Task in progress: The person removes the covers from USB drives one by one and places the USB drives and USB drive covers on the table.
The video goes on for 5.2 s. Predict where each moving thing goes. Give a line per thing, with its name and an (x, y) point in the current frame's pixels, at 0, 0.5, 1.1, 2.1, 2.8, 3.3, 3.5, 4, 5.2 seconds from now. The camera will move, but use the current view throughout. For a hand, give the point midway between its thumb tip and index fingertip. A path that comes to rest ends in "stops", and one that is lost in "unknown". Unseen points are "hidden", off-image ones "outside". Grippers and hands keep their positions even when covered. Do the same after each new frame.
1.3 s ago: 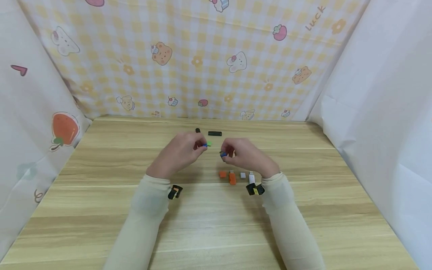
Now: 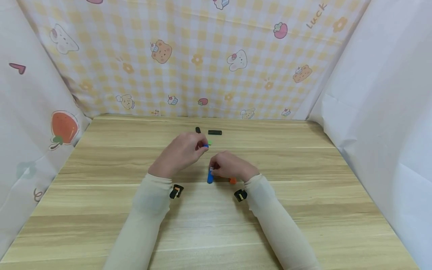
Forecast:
blue USB cap: (206, 146) (207, 146) (205, 145) (205, 150) (201, 165) (198, 175) stops
left hand: (204, 150) (205, 150) (204, 150) (202, 155) (197, 166) (197, 173) (197, 174) (197, 174) (198, 151)
right hand: (208, 174) (205, 172) (201, 168) (204, 178) (205, 169) (207, 165) (208, 164) (210, 163) (216, 155)

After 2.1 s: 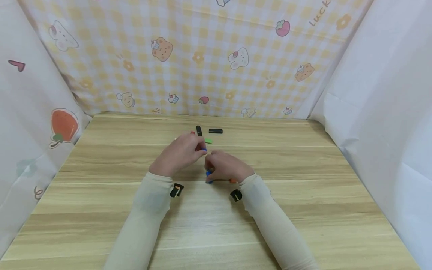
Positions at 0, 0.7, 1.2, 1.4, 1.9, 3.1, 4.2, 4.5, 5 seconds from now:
blue USB cap: (205, 149) (201, 164) (199, 174) stops
left hand: (203, 154) (198, 165) (197, 172) (198, 173) (197, 173) (198, 150) (193, 143) (194, 141) (188, 138)
right hand: (204, 177) (206, 168) (208, 164) (208, 163) (210, 161) (216, 154) (209, 138) (205, 135) (204, 140)

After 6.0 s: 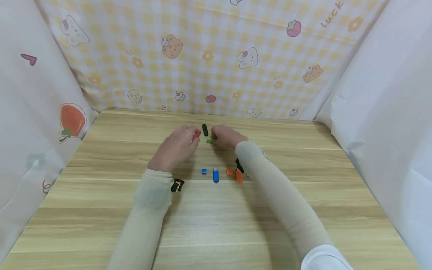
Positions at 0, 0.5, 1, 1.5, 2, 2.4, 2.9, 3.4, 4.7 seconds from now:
green USB drive: (213, 141) (216, 139) (216, 142) (217, 145) (218, 144) (218, 143) (218, 143) (219, 144) (232, 137)
left hand: (196, 137) (197, 138) (200, 138) (205, 138) (208, 143) (211, 144) (211, 145) (212, 146) (197, 139)
right hand: (211, 141) (214, 141) (215, 143) (215, 146) (215, 146) (214, 146) (214, 146) (216, 146) (229, 139)

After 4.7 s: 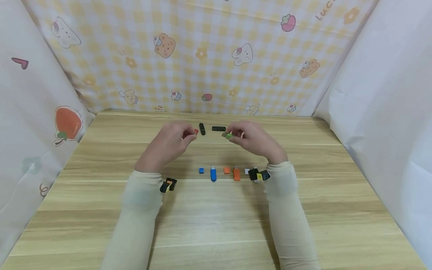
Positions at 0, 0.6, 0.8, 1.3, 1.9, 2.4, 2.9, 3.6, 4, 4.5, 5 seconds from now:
green USB drive: (228, 136) (207, 152) (198, 157) (191, 172) (187, 173) stops
left hand: (192, 138) (192, 138) (192, 137) (192, 138) (193, 139) (194, 139) (193, 139) (185, 155) (179, 163) (177, 168) (175, 168)
right hand: (225, 138) (203, 153) (195, 159) (186, 169) (184, 171) (186, 170) (185, 171) (195, 150) (197, 148) stops

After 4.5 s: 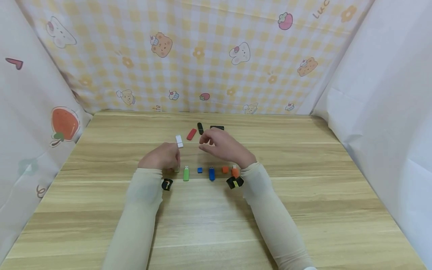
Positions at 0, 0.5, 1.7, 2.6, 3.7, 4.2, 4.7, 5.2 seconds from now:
black USB drive: (219, 127) (219, 127) (219, 127) (219, 127) (217, 129) (218, 132) (211, 134) (212, 137)
black USB cap: (212, 127) (212, 127) (212, 127) (212, 127) (212, 129) (212, 132) (204, 134) (204, 137)
left hand: (175, 168) (173, 169) (187, 142) (189, 139) (190, 139) (191, 136) (196, 136) (203, 139)
right hand: (197, 147) (198, 146) (220, 129) (215, 122) (216, 131) (217, 133) (211, 136) (210, 140)

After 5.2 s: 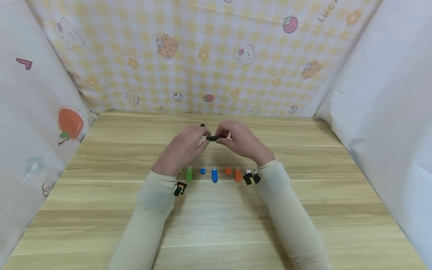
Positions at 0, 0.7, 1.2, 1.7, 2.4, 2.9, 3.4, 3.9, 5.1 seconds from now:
black USB drive: (216, 138) (217, 140) (217, 142) (217, 143) (218, 144) (242, 134) (250, 134) (259, 145) (256, 158)
black USB cap: (209, 138) (211, 140) (211, 142) (210, 143) (206, 142) (188, 133) (198, 136) (202, 139) (205, 141)
left hand: (206, 140) (209, 144) (209, 146) (209, 147) (201, 144) (186, 137) (196, 141) (199, 144) (203, 146)
right hand: (214, 141) (212, 144) (211, 146) (212, 147) (218, 146) (240, 137) (247, 137) (257, 145) (255, 155)

